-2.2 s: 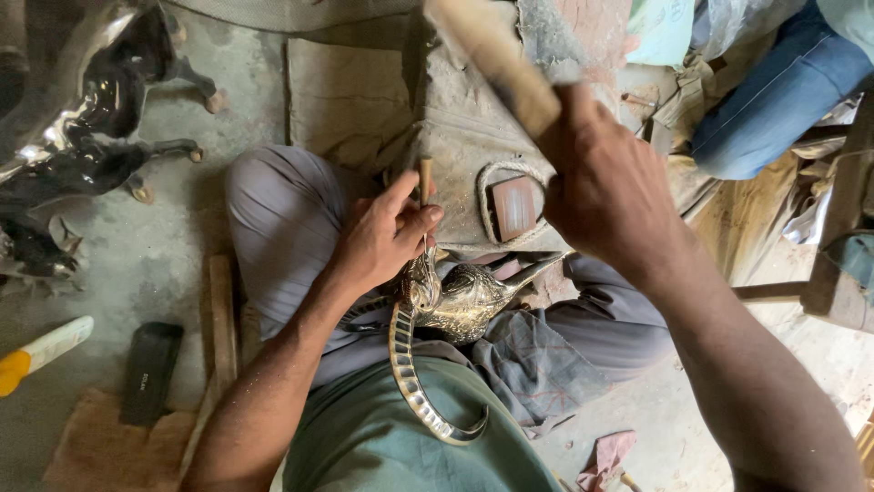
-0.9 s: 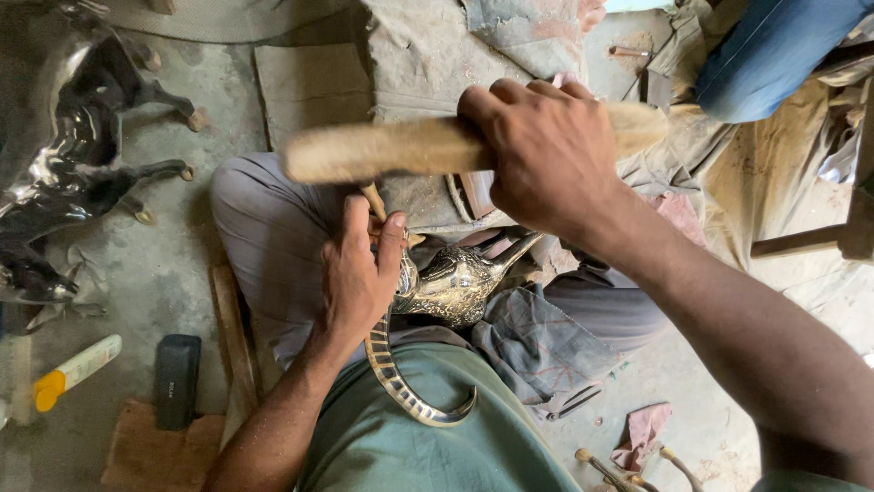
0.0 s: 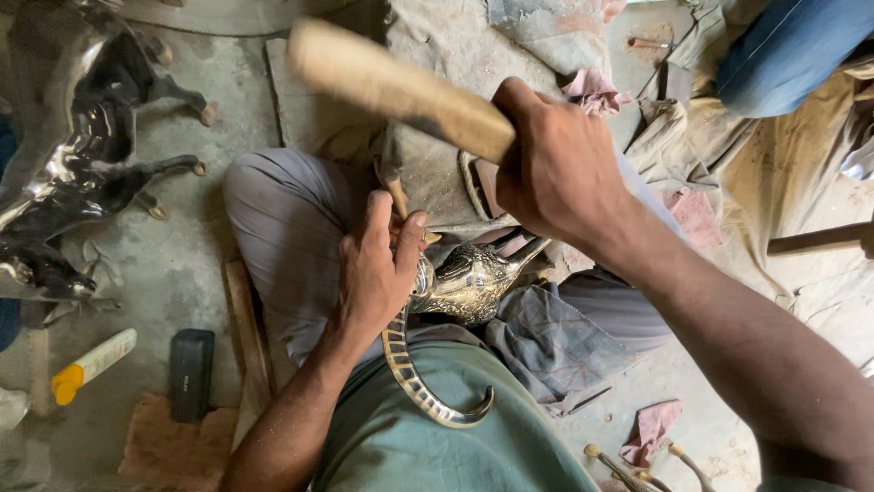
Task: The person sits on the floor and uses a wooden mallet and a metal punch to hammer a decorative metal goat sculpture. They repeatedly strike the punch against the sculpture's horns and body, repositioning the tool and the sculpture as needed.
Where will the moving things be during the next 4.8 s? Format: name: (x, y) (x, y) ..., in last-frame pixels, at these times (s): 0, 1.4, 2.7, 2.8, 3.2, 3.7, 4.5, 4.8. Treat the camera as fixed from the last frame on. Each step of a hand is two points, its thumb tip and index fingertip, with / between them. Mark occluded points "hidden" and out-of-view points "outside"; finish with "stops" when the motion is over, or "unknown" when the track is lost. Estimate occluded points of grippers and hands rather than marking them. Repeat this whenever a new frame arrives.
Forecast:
wooden mallet stick: (464, 120) (491, 100) (528, 148) (509, 138) (517, 144) (569, 166) (549, 171) (528, 165)
right hand: (515, 150)/(507, 125) (544, 130)/(519, 60) (563, 157)/(517, 114) (563, 156)/(524, 119) (570, 161)/(530, 106) (573, 166)/(541, 144) (567, 168)/(546, 146) (593, 176)/(563, 161)

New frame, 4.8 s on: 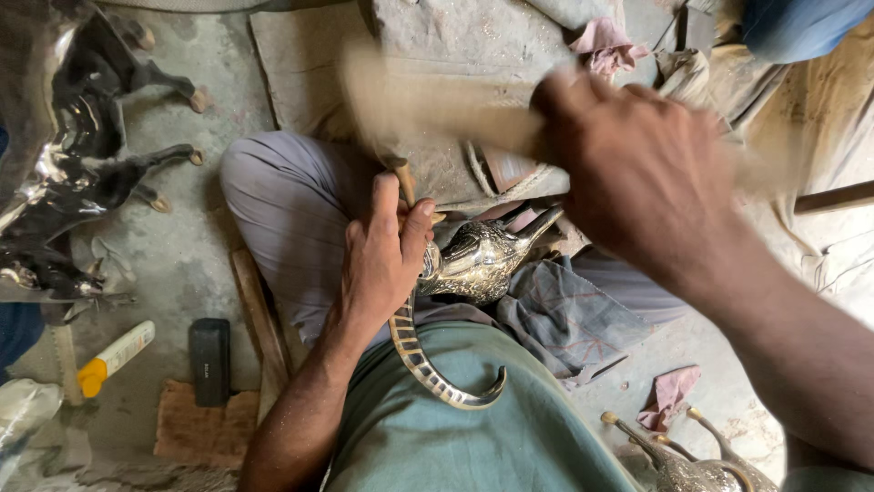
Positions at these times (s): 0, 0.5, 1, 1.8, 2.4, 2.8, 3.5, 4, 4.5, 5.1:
wooden mallet stick: (539, 130) (518, 121) (552, 113) (534, 123) (531, 118) (526, 95) (542, 92) (553, 99) (574, 153) (573, 155)
metal punch: (408, 191) (409, 187) (402, 187) (378, 195) (408, 208) (410, 208) (411, 208) (416, 207) (423, 206) (411, 205)
left hand: (432, 203)/(411, 193) (430, 203)/(414, 189) (425, 198)/(410, 199) (410, 202)/(385, 205) (434, 217)/(409, 208) (434, 218)/(412, 214) (432, 216)/(410, 212) (436, 220)/(414, 212) (442, 217)/(419, 209) (434, 211)/(416, 193)
right hand: (612, 140)/(579, 124) (582, 140)/(559, 95) (597, 125)/(567, 73) (590, 141)/(551, 88) (586, 183)/(560, 105) (589, 159)/(551, 99) (554, 151)/(538, 100) (575, 167)/(552, 93) (598, 155)/(576, 126) (599, 134)/(573, 124)

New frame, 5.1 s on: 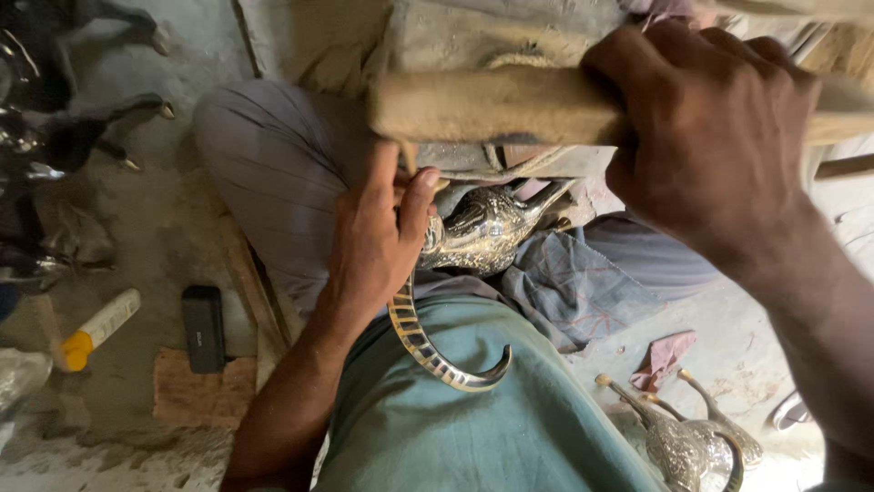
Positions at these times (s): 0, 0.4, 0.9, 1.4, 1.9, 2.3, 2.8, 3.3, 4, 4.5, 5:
wooden mallet stick: (601, 109) (612, 114) (654, 81) (620, 143) (577, 105) (568, 96) (772, 279) (692, 308) hidden hidden hidden
metal punch: (410, 164) (392, 160) (428, 175) (433, 179) (437, 177) (423, 179) (284, 152) (329, 149) (405, 149) (285, 188) (337, 146)
engraved metal goat sculpture: (475, 231) (475, 231) (475, 231) (475, 231) (475, 231) (475, 231) (475, 231) (475, 231) (514, 249) (519, 300) (519, 300)
left hand: (435, 171)/(415, 150) (419, 169)/(395, 164) (447, 189)/(424, 176) (452, 192)/(429, 182) (454, 192)/(433, 180) (441, 193)/(421, 181) (303, 162)/(295, 175) (359, 175)/(344, 162) (406, 170)/(398, 182) (299, 204)/(294, 212) (365, 178)/(352, 160)
right hand: (635, 85)/(604, 71) (645, 111)/(628, 62) (609, 154)/(649, 36) (634, 136)/(648, 139) (638, 146)/(611, 107) (608, 145)/(603, 84) (711, 305)/(746, 305) (658, 313)/(681, 314) (579, 306)/(568, 277) (550, 302)/(559, 270) (550, 314)/(582, 293)

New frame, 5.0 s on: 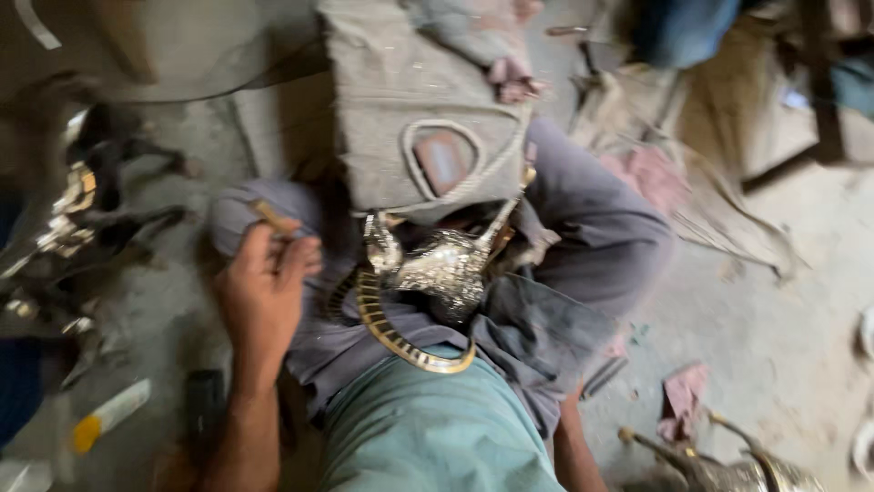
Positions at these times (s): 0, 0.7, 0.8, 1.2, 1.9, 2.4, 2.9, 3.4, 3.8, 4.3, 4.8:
wooden mallet stick: hidden (615, 135) (472, 124) (384, 140) (603, 201) outside (861, 191) (781, 121) (773, 152) (650, 184) (803, 229)
metal punch: (279, 221) (312, 208) (310, 205) (295, 203) (367, 259) (612, 390) (497, 312) (410, 267) (387, 291) (318, 296) (421, 223)
engraved metal goat sculpture: (440, 269) (440, 269) (440, 269) (440, 269) (434, 283) (520, 292) (499, 252) (473, 279) (464, 289) (451, 296) (451, 306)
left hand: (304, 241)/(294, 231) (332, 222)/(305, 212) (332, 224)/(306, 212) (316, 221)/(294, 207) (379, 301)/(376, 278) (601, 476)/(605, 423) (510, 376)/(512, 340) (427, 311)/(437, 269) (403, 338)/(411, 295) (354, 333)/(340, 298) (451, 256)/(433, 232)
right hand: (534, 352)/(558, 324) (588, 222)/(632, 175) (501, 171)/(501, 134) (444, 198)/(441, 163) (542, 313)/(561, 259) (800, 273)/(835, 235) (730, 215)/(767, 190) (610, 235)/(637, 202) (583, 267)/(613, 224) (553, 322)/(565, 254) (684, 328)/(777, 275)

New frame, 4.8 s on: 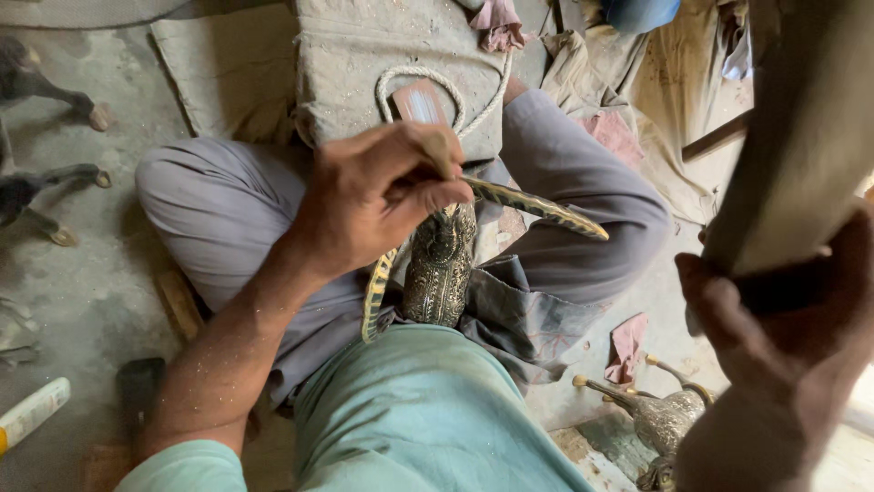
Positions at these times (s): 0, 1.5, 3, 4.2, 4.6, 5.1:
wooden mallet stick: (792, 164) (665, 187) (646, 158) (638, 125) (615, 130) (632, 194)
metal punch: (442, 161) hidden hidden (428, 148) (441, 163) (430, 200)
left hand: (472, 194)/(454, 171) (465, 212)/(475, 164) (427, 185)/(409, 167) (441, 174)/(416, 143) (459, 195)/(437, 162) (442, 219)/(430, 196)
right hand: (686, 260)/(764, 209) (698, 176)/(735, 129) (672, 138)/(666, 111) (684, 157)/(692, 79) (647, 156)/(647, 110) (661, 213)/(684, 149)

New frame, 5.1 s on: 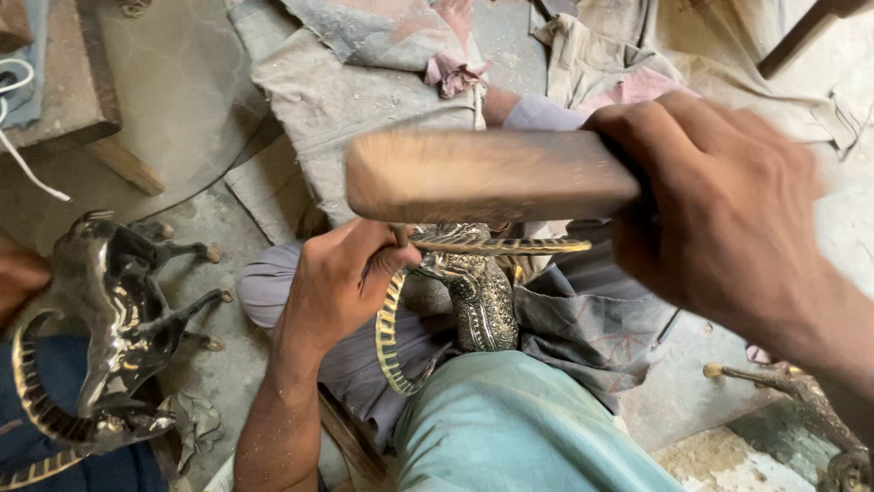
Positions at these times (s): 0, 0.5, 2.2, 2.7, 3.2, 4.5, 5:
wooden mallet stick: (574, 175) (780, 280) hidden hidden hidden (693, 83) (697, 10)
metal punch: (402, 238) (303, 291) hidden hidden hidden (377, 52) (369, 48)
engraved metal goat sculpture: (481, 294) (481, 294) (367, 237) (309, 94) (272, 156) (254, 97) (254, 97)
left hand: (418, 250)/(401, 234) (333, 294)/(341, 289) unknown
right hand: (619, 181)/(602, 115) (737, 327)/(766, 323) (474, 337)/(524, 195) (361, 151)/(366, 84) (516, 200)/(551, 111) (686, 181)/(741, 98) (708, 22)/(707, 19)

